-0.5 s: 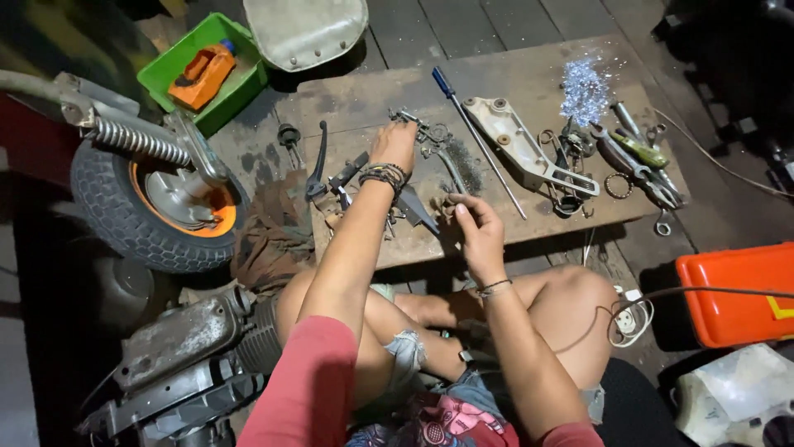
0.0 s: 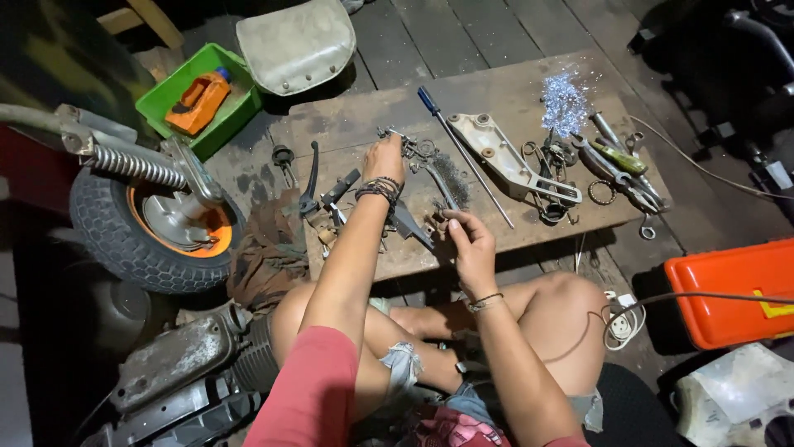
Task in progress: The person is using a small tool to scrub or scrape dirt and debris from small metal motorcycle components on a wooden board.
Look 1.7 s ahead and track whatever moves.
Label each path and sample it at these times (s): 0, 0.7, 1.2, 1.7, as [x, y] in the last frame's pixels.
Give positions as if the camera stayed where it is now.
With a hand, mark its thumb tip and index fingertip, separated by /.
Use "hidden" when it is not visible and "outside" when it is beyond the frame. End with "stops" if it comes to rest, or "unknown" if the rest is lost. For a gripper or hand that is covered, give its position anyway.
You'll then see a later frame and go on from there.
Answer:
small metal motorcycle component: [438, 223] [447, 234] [439, 238] [455, 241]
small thin metal pin: hidden hidden [409, 231] [429, 241]
left hand: [398, 158]/[396, 151] [413, 196]/[406, 193] [411, 236]/[404, 230] [421, 243]/[418, 237]
right hand: [453, 221]/[447, 213] [453, 231]/[459, 216] [456, 240]/[452, 231] [470, 249]/[467, 242]

